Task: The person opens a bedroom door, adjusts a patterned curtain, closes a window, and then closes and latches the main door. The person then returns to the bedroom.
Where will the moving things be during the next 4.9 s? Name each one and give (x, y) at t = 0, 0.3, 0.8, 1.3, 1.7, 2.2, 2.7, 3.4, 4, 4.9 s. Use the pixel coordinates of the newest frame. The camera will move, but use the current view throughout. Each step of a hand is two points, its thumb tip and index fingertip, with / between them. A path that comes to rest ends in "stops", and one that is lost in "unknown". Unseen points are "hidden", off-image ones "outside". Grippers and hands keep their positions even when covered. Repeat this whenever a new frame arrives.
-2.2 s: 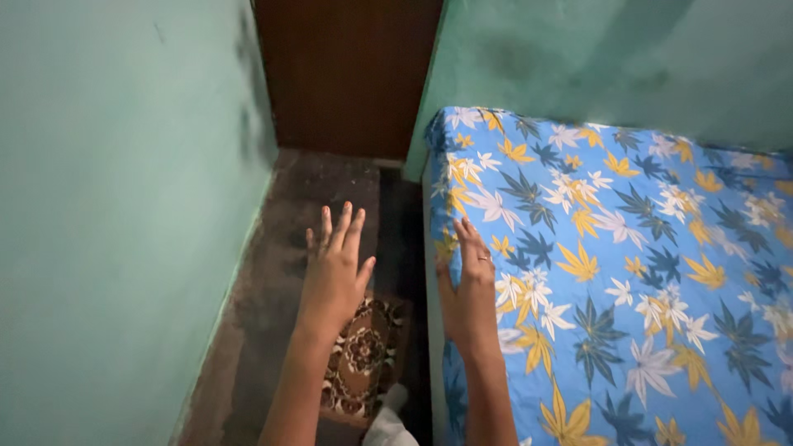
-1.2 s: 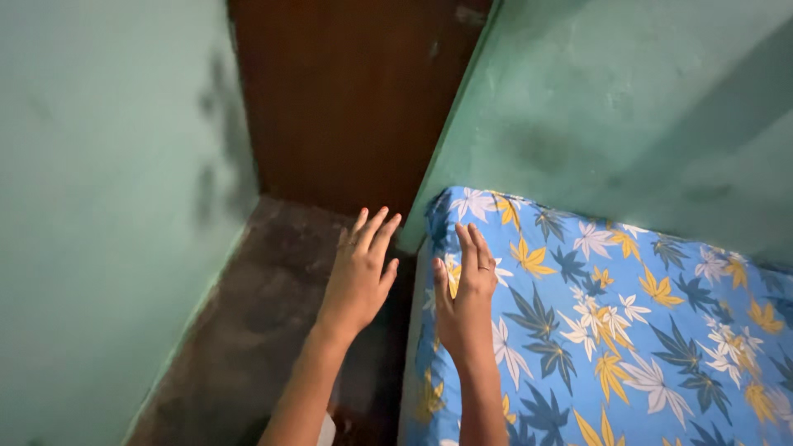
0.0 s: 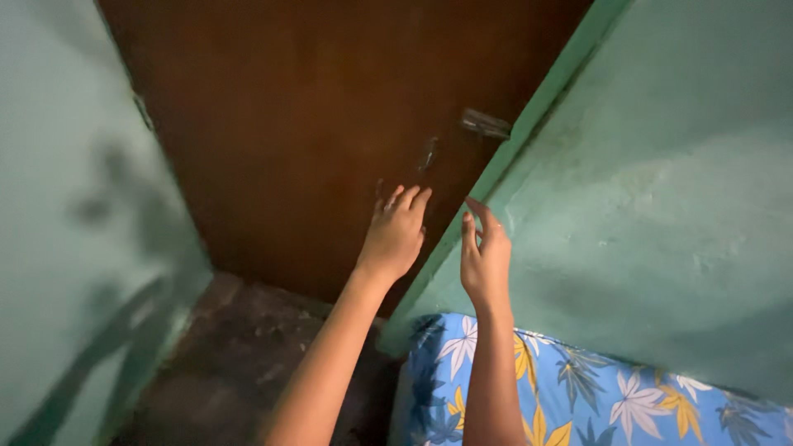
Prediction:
brown wooden door: (325, 124) (325, 124) (325, 124) (325, 124) (358, 65) (356, 53) (355, 56) (353, 71) (331, 122) (199, 229)
left hand: (421, 226)/(426, 188) (436, 209)/(443, 172) (438, 189)/(436, 156) (428, 170)/(439, 139) (422, 164)/(430, 153) (423, 148)/(433, 145) (414, 155)/(424, 154) (417, 177)/(423, 173) (386, 227)/(391, 215) (180, 362)/(191, 345)
right hand: (469, 214)/(469, 199) (472, 191)/(479, 173) (472, 166)/(476, 148) (481, 150)/(488, 138) (481, 154)/(488, 142) (479, 146)/(485, 144) (473, 138)/(477, 136) (467, 160)/(472, 158) (442, 223)/(447, 218) (278, 400)/(295, 367)

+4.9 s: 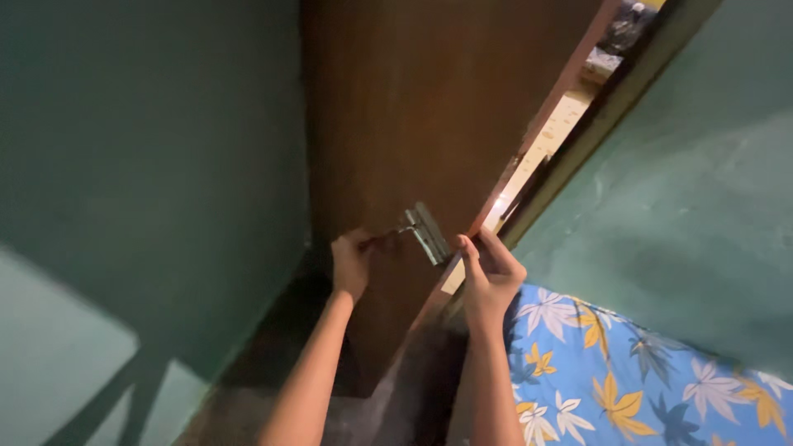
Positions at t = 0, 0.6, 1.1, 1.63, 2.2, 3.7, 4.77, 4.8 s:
brown wooden door: (415, 142) (301, 149) (189, 131) (145, 97) (123, 95) (222, 137) stops
left hand: (372, 242)/(380, 232) (237, 256)/(226, 219) (74, 266)/(48, 237) outside outside (201, 240)/(145, 173) (480, 93)/(481, 45) (482, 90)/(482, 43)
right hand: (464, 241)/(474, 225) (286, 269)/(301, 240) (106, 281)/(103, 249) (11, 273)/outside (19, 258)/outside (226, 221)/(223, 173) (509, 90)/(544, 66) (508, 87)/(546, 62)

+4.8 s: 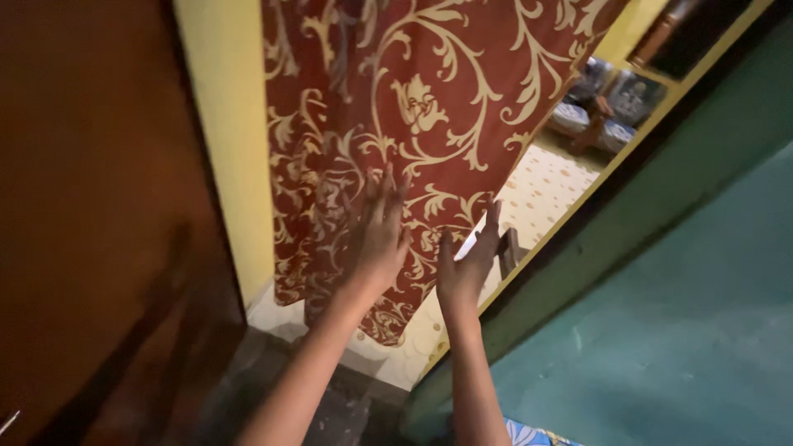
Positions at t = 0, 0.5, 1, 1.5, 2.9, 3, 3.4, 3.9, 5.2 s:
red floral patterned curtain: (399, 142) (399, 142) (393, 123) (400, 124) (407, 121) (407, 124) (410, 129) (408, 130) (418, 127)
left hand: (408, 229)/(403, 172) (445, 149)/(427, 93) (443, 133)/(402, 91) (427, 141)/(419, 122) (423, 151)/(430, 147) (423, 152)/(429, 146) (430, 155)/(434, 162) (427, 154)/(431, 152) (423, 151)/(419, 153)
right hand: (445, 230)/(496, 202) (451, 159)/(519, 151) (456, 149)/(460, 153) (466, 163)/(457, 163) (433, 162)/(443, 169) (432, 165)/(442, 174) (431, 171)/(432, 172) (433, 160)/(437, 156) (428, 163)/(429, 170)

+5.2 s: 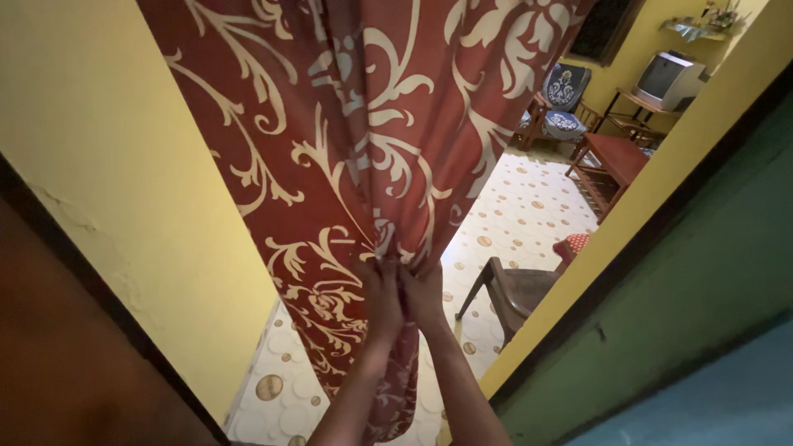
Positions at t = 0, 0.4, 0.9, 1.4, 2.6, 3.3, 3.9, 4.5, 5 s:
red floral patterned curtain: (372, 192) (374, 193) (382, 190) (395, 192) (386, 240) (380, 443) outside outside hidden
left hand: (389, 256)/(384, 252) (395, 252)/(386, 239) (391, 247)/(377, 231) (390, 252)/(396, 246) (396, 377)/(377, 333) outside outside unknown
right hand: (398, 262)/(401, 269) (399, 264)/(398, 264) (401, 272)/(405, 255) (396, 289)/(396, 261) (375, 344)/(371, 336) outside outside outside unknown

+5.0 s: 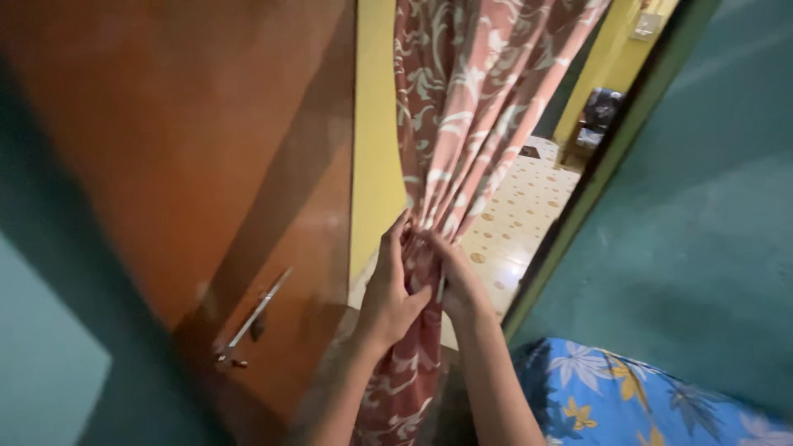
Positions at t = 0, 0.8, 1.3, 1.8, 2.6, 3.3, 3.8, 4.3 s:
red floral patterned curtain: (440, 192) (326, 196) (330, 152) (261, 81) outside outside outside outside
left hand: (435, 281)/(405, 212) (209, 225)/(233, 197) (186, 166)/(206, 150) (11, 133)/outside unknown
right hand: (427, 228)/(409, 230) (283, 128)/(286, 99) (259, 104)/(244, 97) outside/(46, 1) outside outside outside outside

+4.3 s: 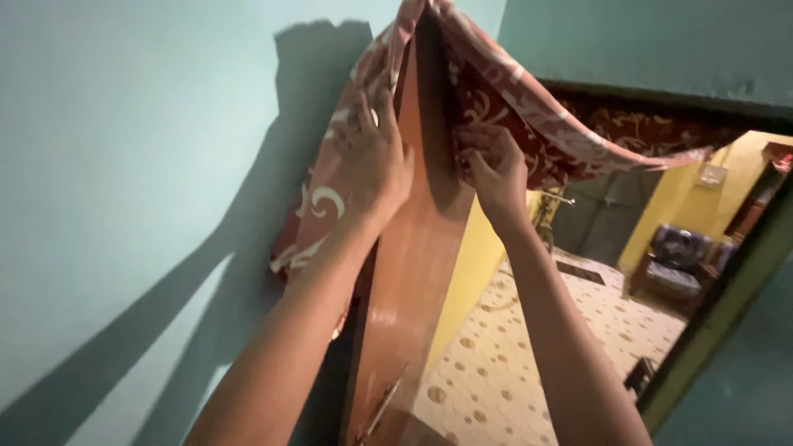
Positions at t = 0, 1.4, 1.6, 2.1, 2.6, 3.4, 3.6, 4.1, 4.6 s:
red floral patterned curtain: (477, 74) (586, 179) (586, 179) hidden hidden hidden hidden hidden hidden
left hand: (405, 148)/(381, 95) (702, 341)/(716, 284) (741, 371)/(741, 315) (679, 353)/(683, 313) (639, 327)/(641, 299) (608, 291)/(608, 270) (600, 280)/(599, 260) (602, 266)/(602, 250) (638, 245)/(635, 234)
right hand: (471, 146)/(472, 128) (775, 342)/outside outside (711, 348)/(723, 326) (658, 316)/(666, 299) (625, 281)/(630, 269) (614, 267)/(619, 257) (612, 256)/(618, 249) (640, 239)/(645, 234)

